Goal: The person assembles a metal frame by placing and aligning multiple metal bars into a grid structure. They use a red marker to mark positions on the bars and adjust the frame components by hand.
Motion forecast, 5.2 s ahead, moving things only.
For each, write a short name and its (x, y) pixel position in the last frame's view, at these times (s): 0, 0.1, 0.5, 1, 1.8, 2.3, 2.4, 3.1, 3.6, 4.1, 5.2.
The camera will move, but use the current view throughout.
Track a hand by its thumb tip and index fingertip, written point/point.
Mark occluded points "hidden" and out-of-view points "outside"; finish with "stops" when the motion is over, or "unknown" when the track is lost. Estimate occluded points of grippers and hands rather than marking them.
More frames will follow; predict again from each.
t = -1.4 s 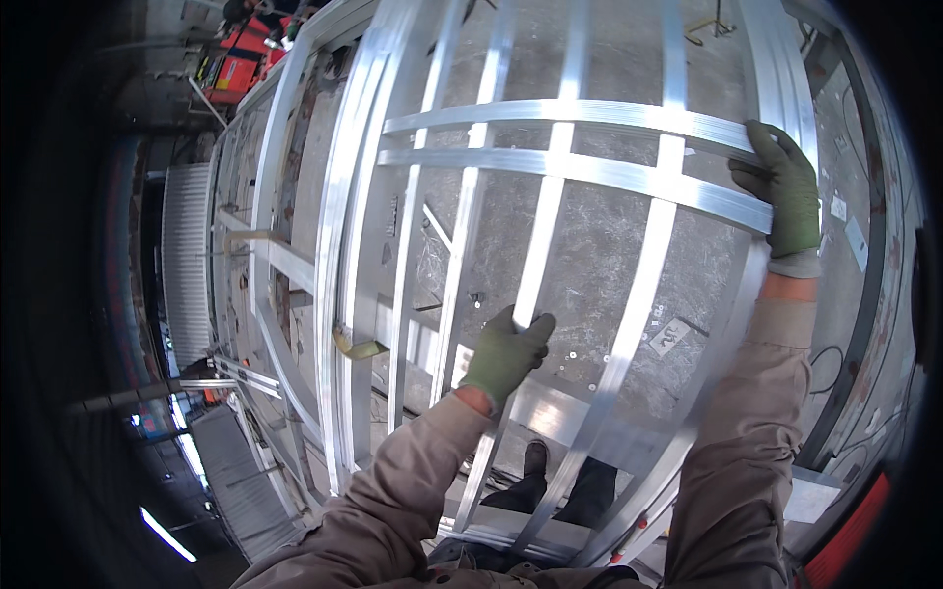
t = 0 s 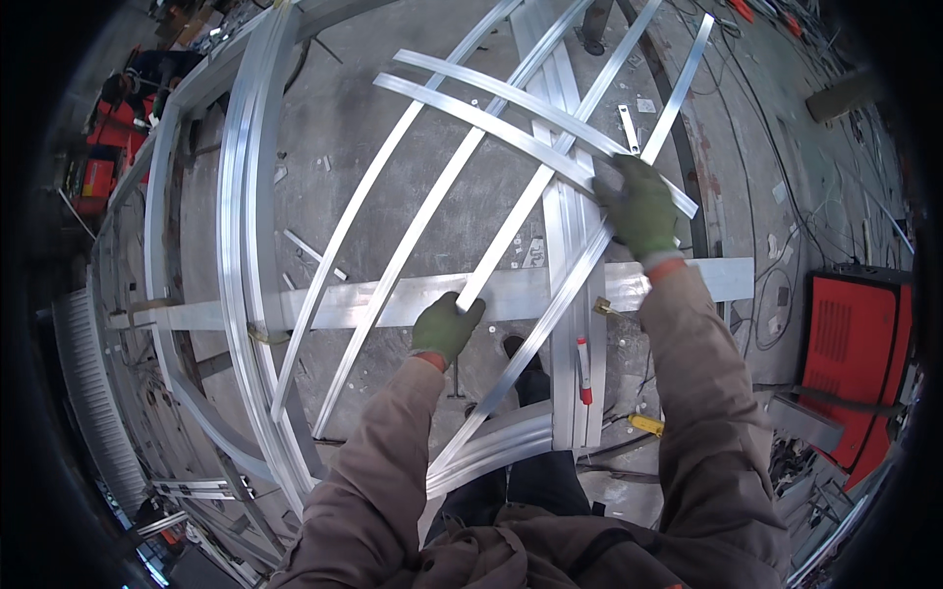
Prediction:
long aluminum bar: (519, 215) (516, 224) (502, 265) (503, 299) (482, 325) (478, 347) (471, 358) (522, 348) stops
long aluminum bar: (582, 269) (582, 269) (582, 269) (582, 269) (582, 269) (582, 269) (582, 269) (582, 269) (575, 320) (553, 361) (539, 390)
short aluminum bar: (519, 138) (523, 142) (517, 144) (518, 144) (524, 144) (527, 149) (526, 151) (535, 156) (538, 157) (539, 154) (530, 155)
short aluminum bar: (560, 118) (560, 119) (539, 129) (535, 129) (544, 130) (547, 137) (546, 138) (553, 142) (557, 143) (556, 141) (548, 141)
left hand: (483, 305)/(460, 307) (478, 316)/(456, 320) (458, 362)/(444, 361) (423, 451)/(408, 447) (464, 384)/(447, 381) (417, 461)/(400, 445) (407, 477)/(390, 460) (432, 468)/(410, 448) (493, 455)/(478, 432) (420, 528)/(413, 519) (433, 521)/(424, 517)
right hand: (598, 182)/(617, 157) (569, 182)/(585, 164) (571, 176)/(586, 156) (571, 170)/(588, 148) (574, 168)/(591, 147) (574, 169)/(590, 147) stops

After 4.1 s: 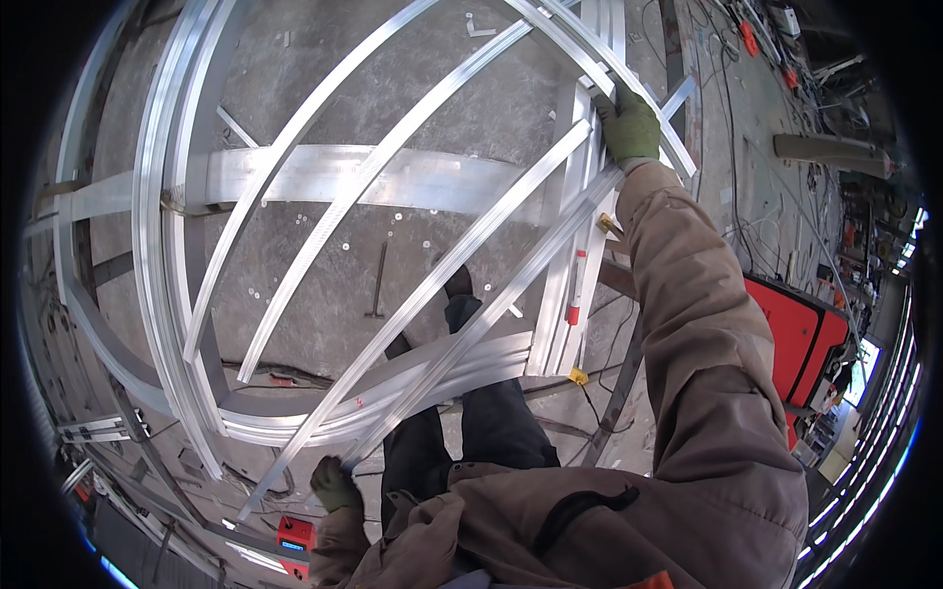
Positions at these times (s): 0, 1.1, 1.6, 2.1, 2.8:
long aluminum bar: (519, 280) (490, 312) (474, 317) (472, 325) (357, 421)
short aluminum bar: (586, 63) (584, 59) (583, 62) (590, 61) (481, 93)
short aluminum bar: (610, 59) (610, 55) (613, 58) (617, 55) (482, 57)
left hand: (344, 471)/(336, 459) (355, 461)/(345, 457) (334, 481)/(325, 477) (325, 477)/(313, 473) (333, 457)/(310, 455)
right hand: (597, 94)/(614, 84) (596, 93)/(613, 79) (589, 99)/(607, 83) (613, 109)/(623, 86) (448, 347)/(376, 317)

